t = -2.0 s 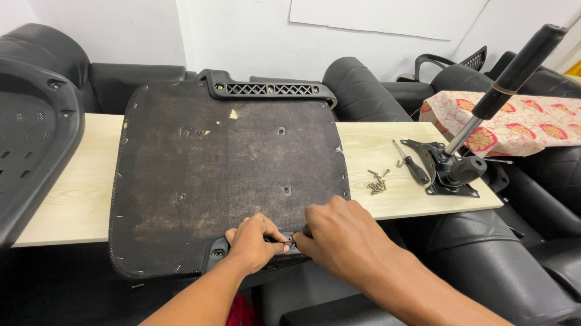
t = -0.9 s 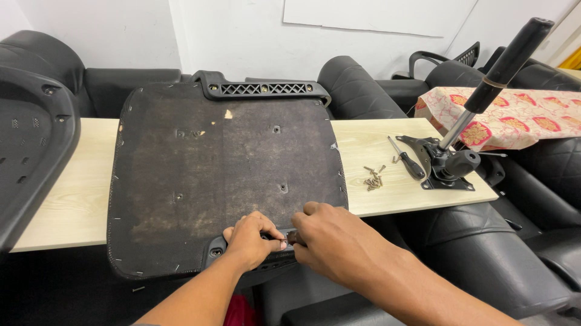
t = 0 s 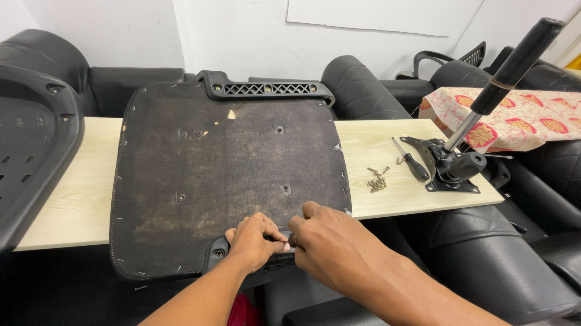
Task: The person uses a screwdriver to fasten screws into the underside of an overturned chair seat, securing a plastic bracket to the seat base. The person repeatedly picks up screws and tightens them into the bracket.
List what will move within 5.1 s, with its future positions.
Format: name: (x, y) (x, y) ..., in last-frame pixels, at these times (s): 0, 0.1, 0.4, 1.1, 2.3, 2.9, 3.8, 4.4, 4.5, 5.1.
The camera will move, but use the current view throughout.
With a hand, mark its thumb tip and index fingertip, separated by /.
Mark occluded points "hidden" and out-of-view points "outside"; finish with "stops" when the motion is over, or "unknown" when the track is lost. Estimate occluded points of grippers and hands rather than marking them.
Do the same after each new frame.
black-handled screwdriver: (293, 240) (294, 238) (305, 236) (303, 231) (305, 227) (302, 237) (293, 235) (308, 226) (305, 226) (295, 240)
right hand: (300, 248)/(304, 241) (299, 240)/(315, 238) (306, 230)/(336, 240) (302, 221)/(327, 229) (306, 233)/(323, 226) (306, 246)/(312, 230) (287, 242)/(311, 238) (296, 225)/(315, 215) (295, 219)/(316, 214) (289, 246)/(308, 232)

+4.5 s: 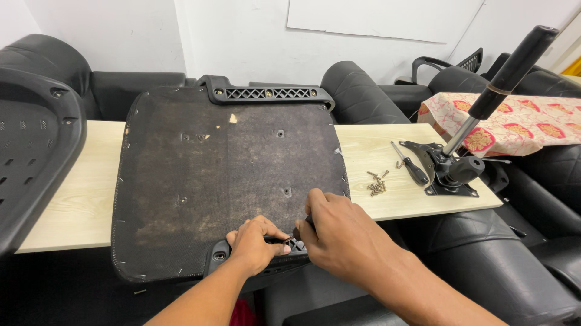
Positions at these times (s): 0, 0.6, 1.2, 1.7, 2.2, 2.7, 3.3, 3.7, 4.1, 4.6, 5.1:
black-handled screwdriver: (304, 226) (294, 241) (303, 231) (311, 230) (321, 236) (303, 240) (298, 236) (297, 236) (284, 233) (295, 233) (295, 229)
left hand: (289, 253)/(289, 242) (288, 253)/(286, 246) (290, 257)/(288, 248) (293, 254)/(285, 245) (294, 255)/(283, 245) (292, 255)/(284, 246) (291, 255)/(282, 248) (285, 247)/(275, 244) (283, 239)/(274, 242) (283, 233)/(274, 238) (286, 238)/(277, 244)
right hand: (294, 220)/(316, 214) (289, 247)/(307, 233) (296, 238)/(309, 221) (312, 240)/(314, 216) (322, 248)/(326, 227) (313, 253)/(306, 239) (293, 253)/(305, 235) (272, 261)/(284, 250) (250, 237)/(274, 251) (262, 255)/(275, 254) (259, 231)/(293, 250)

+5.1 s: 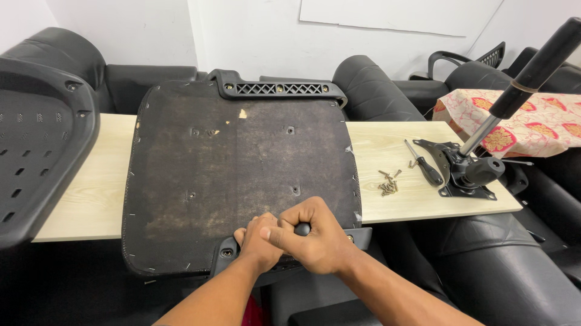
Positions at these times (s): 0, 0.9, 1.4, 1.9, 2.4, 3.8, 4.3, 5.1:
black-handled screwdriver: (301, 230) (312, 251) (309, 241) (306, 243) (295, 235) (301, 244) (308, 241) (302, 242)
left hand: (293, 237)/(283, 242) (294, 248)/(286, 240) (288, 235)/(285, 233) (290, 239)/(283, 242) (283, 247)/(288, 239) (298, 255)/(293, 250) stops
right hand: (265, 231)/(299, 251) (280, 255)/(313, 265) (282, 226)/(302, 254) (276, 231)/(295, 252) (273, 237)/(267, 242) (300, 214)/(315, 252) (299, 214)/(320, 243) (320, 244)/(324, 241)

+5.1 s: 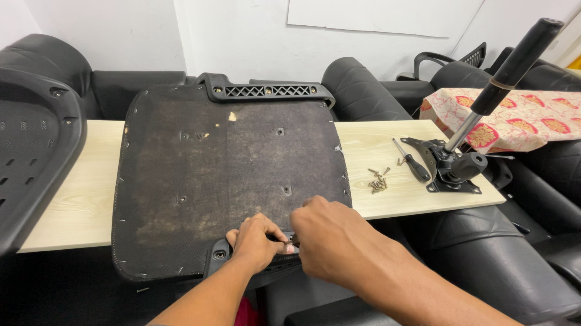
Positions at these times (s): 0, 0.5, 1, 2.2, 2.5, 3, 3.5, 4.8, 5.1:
black-handled screwdriver: (294, 239) (295, 240) (297, 240) hidden hidden hidden (307, 235) (363, 198) (359, 186)
left hand: (293, 254)/(286, 247) (275, 245)/(280, 239) (292, 256)/(287, 249) (290, 255)/(283, 248) (286, 254)/(281, 247) (286, 253)/(283, 247) (291, 253)/(286, 242) (281, 243)/(281, 234) (282, 242)/(281, 235)
right hand: (312, 241)/(315, 238) (297, 252)/(297, 251) (311, 250)/(321, 235) (301, 254)/(308, 235) (307, 251)/(307, 252) (294, 250)/(303, 237) (314, 236)/(324, 229) (367, 210)/(372, 210) (359, 203)/(374, 196)

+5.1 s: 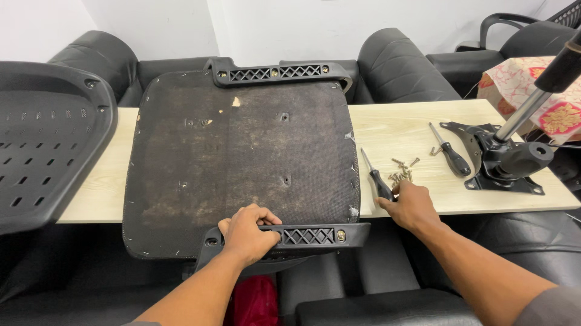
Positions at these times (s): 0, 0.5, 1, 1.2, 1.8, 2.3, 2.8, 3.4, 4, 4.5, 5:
metal screw: hidden hidden (415, 164) (415, 164) (418, 165) (418, 166) (419, 166) (406, 167) (354, 188) (299, 215) (226, 240)
left hand: (278, 238)/(279, 230) (276, 237)/(278, 230) (277, 237)/(277, 231) (277, 238)/(277, 231) (277, 236)/(277, 228) (276, 236)/(276, 229) (275, 237)/(275, 229) (272, 247)/(277, 226) (263, 254)/(256, 227) (210, 243)/(212, 225) (197, 240)/(204, 226)
right hand: (377, 201)/(398, 193) (374, 195)/(396, 196) (415, 176)/(418, 177) (421, 175)/(421, 174) (412, 170)/(421, 168) (414, 173)/(423, 166) (416, 171)/(422, 167) (403, 169)/(410, 167) (357, 188)/(368, 193) (297, 223)/(302, 220) (228, 243)/(231, 243)

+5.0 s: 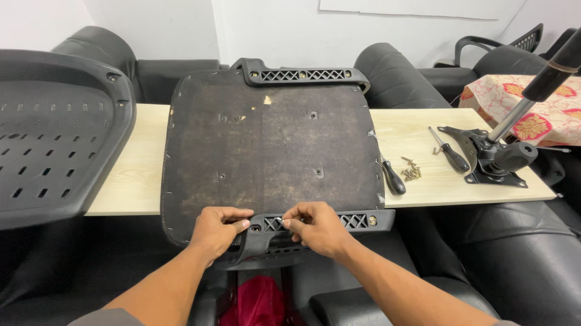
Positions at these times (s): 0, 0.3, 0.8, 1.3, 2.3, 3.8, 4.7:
black-handled screwdriver: (391, 174) (391, 174) (391, 174) (391, 174) (391, 174) (390, 172) (392, 147)
metal screw: (283, 220) (260, 226) (252, 227) (248, 226) (257, 230) stops
left hand: (248, 224)/(251, 212) (245, 224)/(248, 214) (246, 223)/(249, 217) (246, 228)/(249, 217) (253, 238)/(255, 227) (255, 238)/(254, 228) (257, 236)/(256, 226)
right hand: (284, 223)/(284, 224) (265, 228)/(266, 231) (257, 228)/(259, 234) (254, 226)/(259, 229) (348, 184)/(351, 191) (392, 185)/(400, 172) (395, 159)/(404, 157)

